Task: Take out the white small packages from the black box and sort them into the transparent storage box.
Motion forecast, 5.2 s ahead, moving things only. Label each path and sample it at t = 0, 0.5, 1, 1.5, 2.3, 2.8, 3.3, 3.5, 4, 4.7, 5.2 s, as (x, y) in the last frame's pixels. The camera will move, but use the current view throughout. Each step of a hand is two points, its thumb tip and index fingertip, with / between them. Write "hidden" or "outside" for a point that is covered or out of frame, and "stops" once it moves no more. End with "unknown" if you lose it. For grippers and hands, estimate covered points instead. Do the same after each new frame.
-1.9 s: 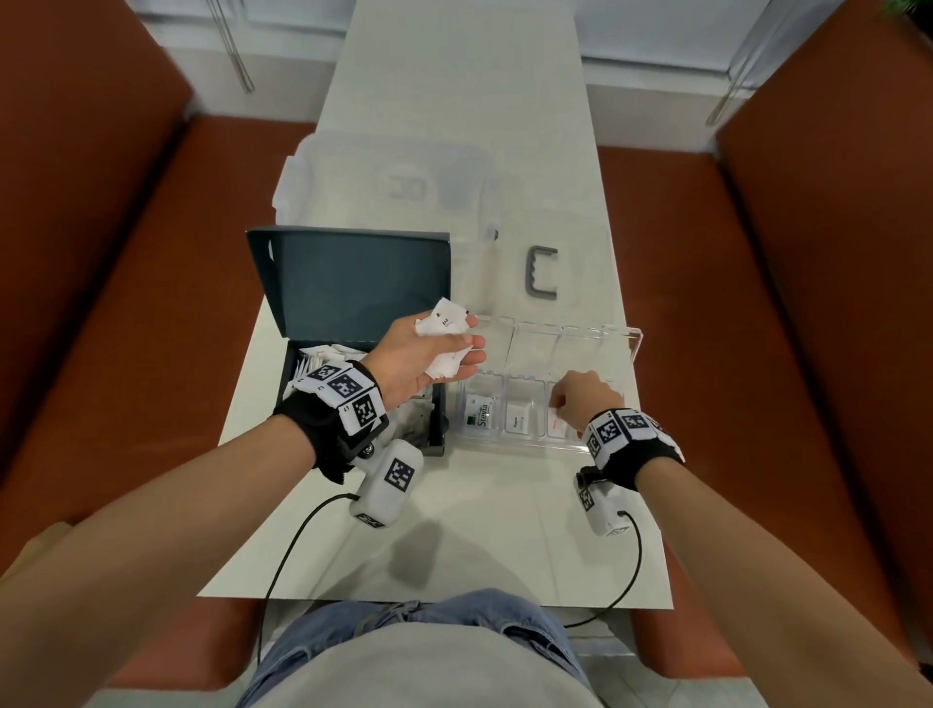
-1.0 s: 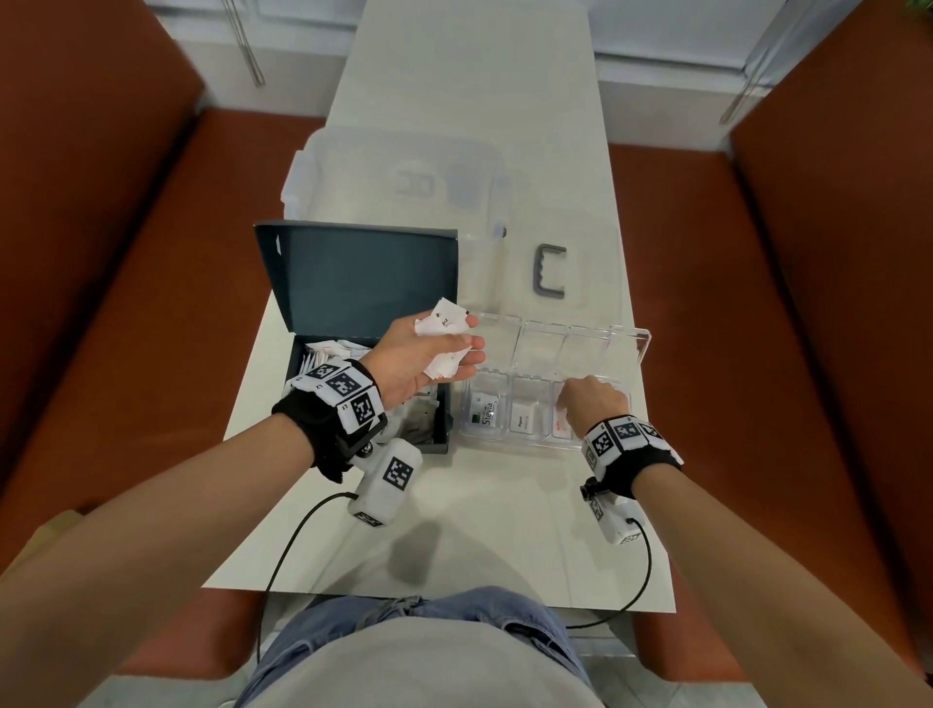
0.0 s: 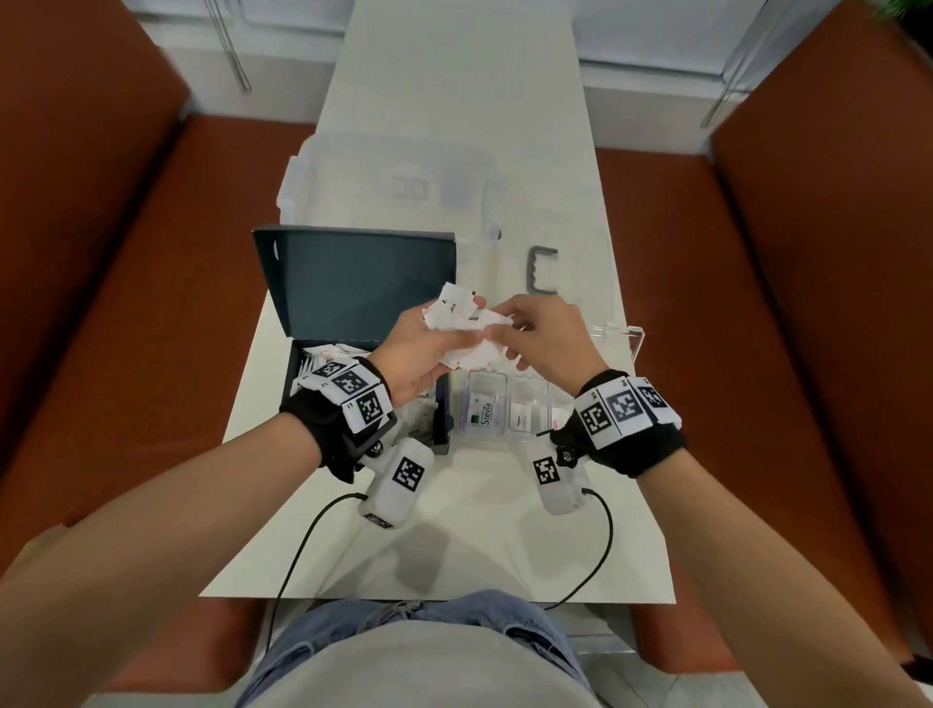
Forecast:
white packet with red print: (493, 342) (576, 356) (562, 419) (560, 421) (559, 420) (560, 420) (560, 420) (560, 420) (560, 420) hidden hidden
white packet with red print: hidden hidden hidden hidden hidden hidden hidden (501, 351) (577, 379) (560, 419) (560, 420)
left hand: (482, 337)/(486, 305) (493, 341)/(492, 315) (489, 345)/(491, 320) (484, 346)/(487, 320) (475, 347)/(479, 321) (473, 337)/(479, 320) (488, 338)/(488, 310) (496, 333)/(496, 311) (489, 323)/(492, 318) (477, 333)/(481, 327) (468, 335)/(475, 328)
right hand: (490, 327)/(491, 318) (594, 341)/(579, 340) (579, 405)/(559, 409) (583, 408)/(562, 401) (582, 403)/(557, 394) (583, 384)/(559, 383) (483, 328)/(489, 308) (502, 339)/(501, 317) (585, 361)/(577, 362) (573, 401)/(559, 404) (578, 405)/(551, 397)

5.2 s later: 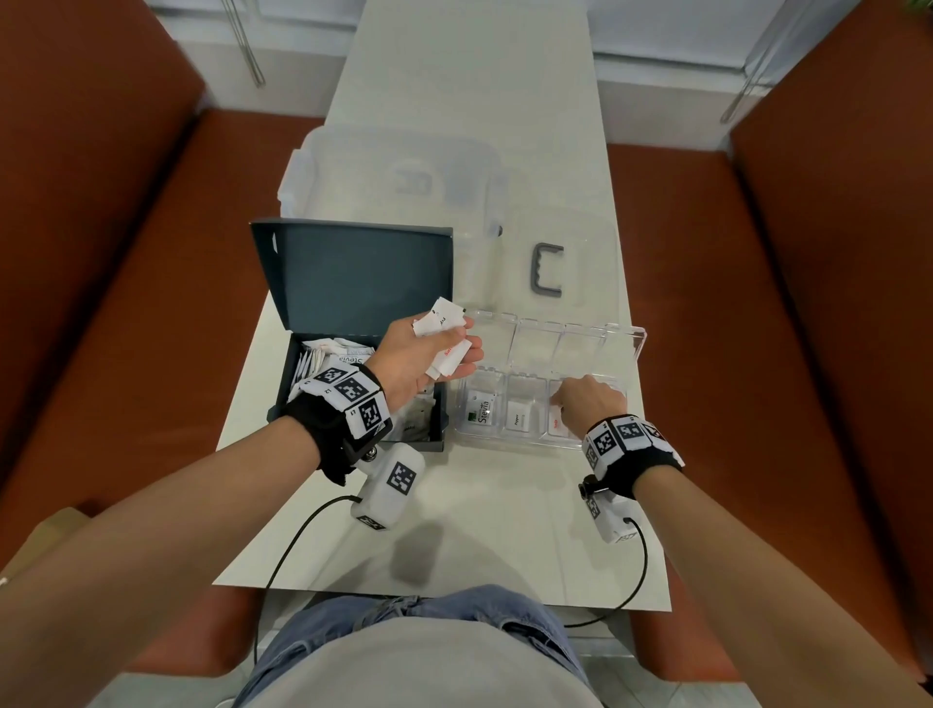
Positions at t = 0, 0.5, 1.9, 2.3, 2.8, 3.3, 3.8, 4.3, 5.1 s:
bunch of small white packets: (445, 334) (433, 334) (455, 331) (450, 333) (449, 332) (451, 334) (462, 321) (443, 328) (441, 332)
white packet with black print: hidden hidden hidden hidden hidden hidden (498, 323) (528, 382) (515, 414)
left hand: (462, 332)/(470, 325) (433, 337)/(452, 325) (472, 329)/(481, 331) (468, 333)/(477, 334) (468, 332)/(477, 334) (450, 357)/(468, 337) (489, 352)/(490, 325) (460, 338)/(469, 334) (461, 344)/(468, 338)
right hand: (577, 405)/(550, 396) (576, 354)/(556, 355) (578, 391)/(561, 393) (571, 399)/(556, 402) (566, 404)/(548, 394) (567, 377)/(550, 376) (501, 316)/(495, 304) (546, 360)/(529, 360) (531, 404)/(521, 399)

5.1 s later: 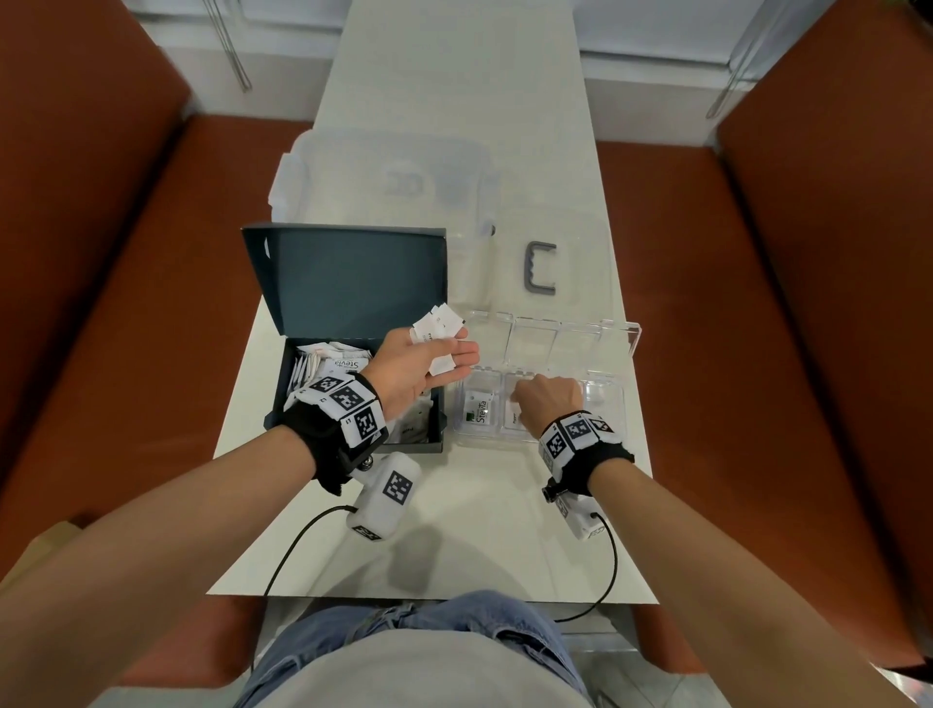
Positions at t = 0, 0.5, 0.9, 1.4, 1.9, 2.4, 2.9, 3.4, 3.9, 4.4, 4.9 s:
bunch of small white packets: (437, 333) (450, 342) (460, 326) (441, 326) (440, 334) (435, 337) (438, 343) (454, 332) (452, 338) (444, 319) (442, 326)
white packet with black print: hidden hidden (488, 338) (532, 354) (516, 414) stops
left hand: (458, 345)/(464, 338) (448, 348)/(471, 340) (479, 347)/(484, 331) (463, 327)/(467, 335) (451, 325)/(465, 337) (447, 329)/(461, 344) (439, 352)/(455, 343) (475, 341)/(475, 329) (459, 321)/(472, 328) (465, 312)/(472, 311) (467, 312)/(472, 316)
right hand: (529, 403)/(518, 398) (522, 372)/(516, 370) (494, 307)/(481, 301) (537, 329)/(527, 336) (532, 392)/(521, 397) (534, 398)/(512, 389) (527, 397)/(510, 389) (485, 317)/(483, 300) (499, 312)/(492, 304) (493, 318)/(488, 303) (494, 299)/(486, 308)

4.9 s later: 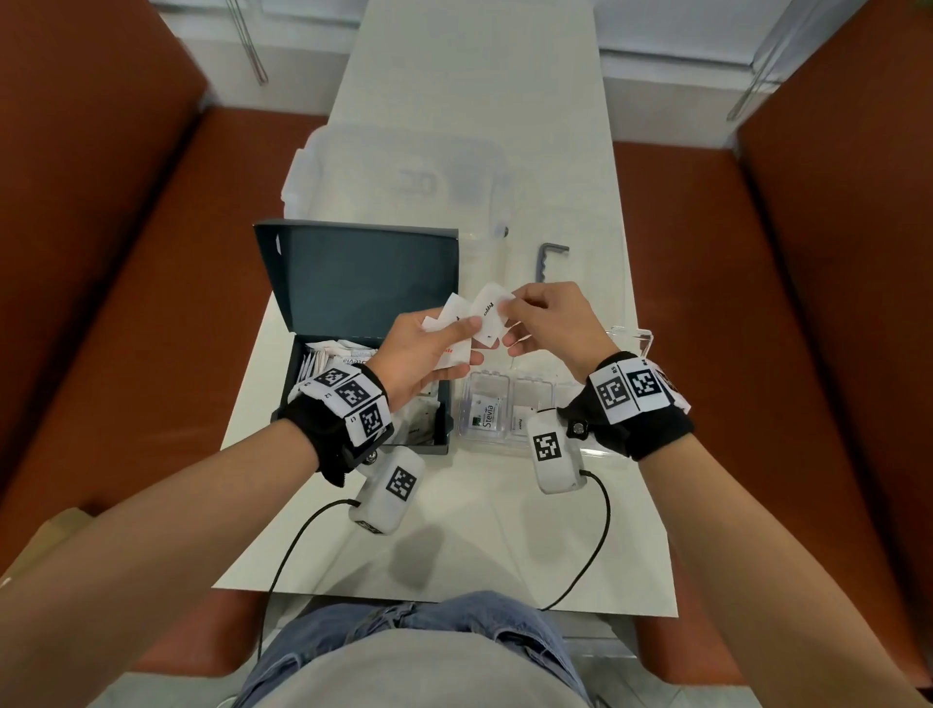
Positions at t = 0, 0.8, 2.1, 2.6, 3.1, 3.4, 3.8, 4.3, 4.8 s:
bunch of small white packets: (452, 328) (450, 328) (439, 341) (434, 339) (443, 341) (457, 323) (457, 331) (444, 320) (456, 321)
white packet with black print: (490, 312) (514, 318) (519, 419) stops
left hand: (478, 316)/(483, 320) (473, 316)/(482, 321) (459, 331)/(469, 334) (455, 328)/(465, 331) (444, 350)/(466, 340) (479, 348)/(486, 324) (467, 342)/(478, 335) (472, 334)/(474, 324) (488, 342)/(485, 325)
right hand: (505, 303)/(497, 312) (529, 299)/(525, 296) (540, 413)/(527, 406) (523, 419)/(525, 401) (514, 333)/(503, 333) (482, 331)/(488, 323) (521, 327)/(512, 319) (492, 324)/(491, 317) (500, 330)/(505, 323)

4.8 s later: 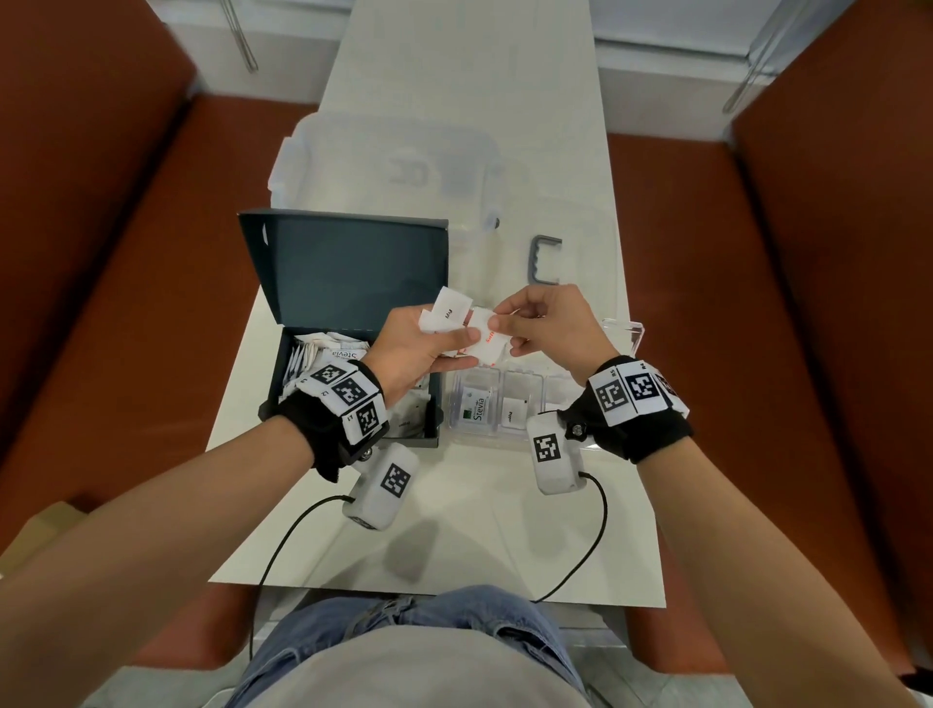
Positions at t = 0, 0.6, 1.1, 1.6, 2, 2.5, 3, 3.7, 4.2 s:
bunch of small white packets: (445, 312) (474, 313) (469, 319) (462, 322) (456, 325) (455, 338) (457, 322) hidden hidden
white packet with red print: (487, 336) (510, 338) (585, 369) (558, 413) (554, 416) (555, 417) (554, 418) (554, 419) hidden
white packet with red print: hidden hidden hidden hidden hidden (453, 348) (464, 330) (524, 337) (562, 414)
left hand: (477, 333)/(475, 317) (498, 329)/(501, 322) (494, 331)/(498, 328) (486, 335)/(489, 332) (481, 337)/(485, 335) (462, 326)/(484, 333) (467, 344)/(484, 335) (473, 321)/(483, 329) (484, 334)/(486, 330)
right hand: (490, 322)/(495, 315) (509, 324)/(513, 313) (577, 351)/(582, 351) (556, 412)/(556, 409) (560, 413)/(548, 391) (562, 411)/(551, 393) (470, 317)/(454, 298) (540, 325)/(528, 316) (582, 391)/(567, 397)

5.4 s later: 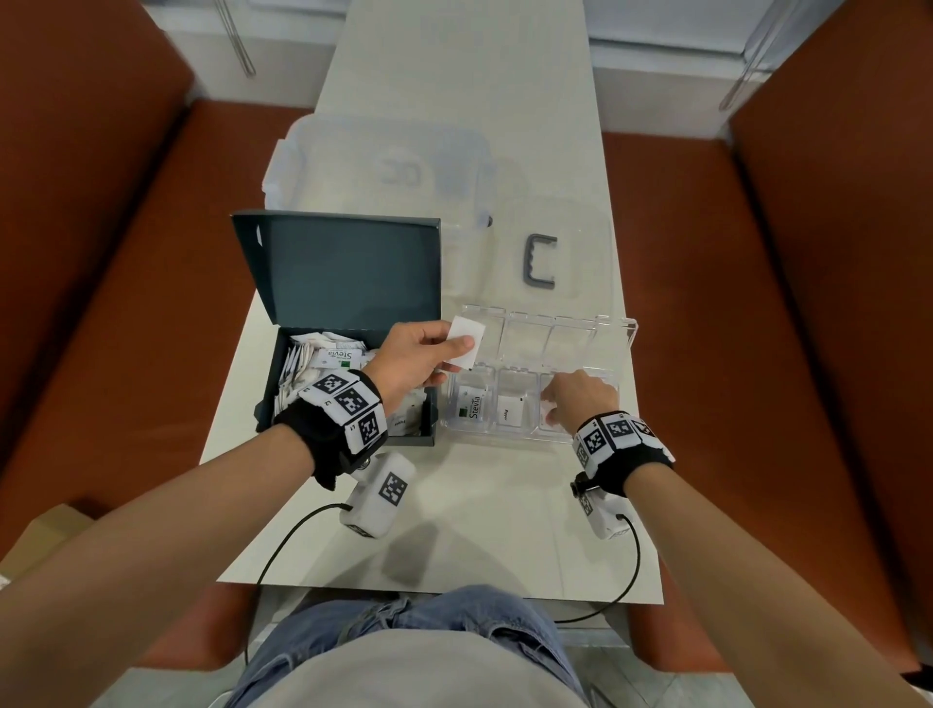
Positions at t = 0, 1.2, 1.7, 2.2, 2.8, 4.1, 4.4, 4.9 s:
white packet with black print: (465, 342) (518, 375) (506, 408) (507, 409) (508, 411) hidden hidden hidden
left hand: (468, 340)/(467, 334) (452, 355)/(459, 349) (448, 357)/(458, 354) (449, 360)/(459, 356) (427, 359)/(438, 356) (351, 397)/(362, 339) (343, 377)/(362, 350) (346, 400)/(358, 361)
right hand: (552, 414)/(540, 392) (539, 357)/(521, 359) (521, 398)/(504, 391) (527, 408)/(516, 394) (517, 384)/(505, 366) (370, 411)/(375, 359) (370, 422)/(379, 362) (369, 421)/(384, 372)

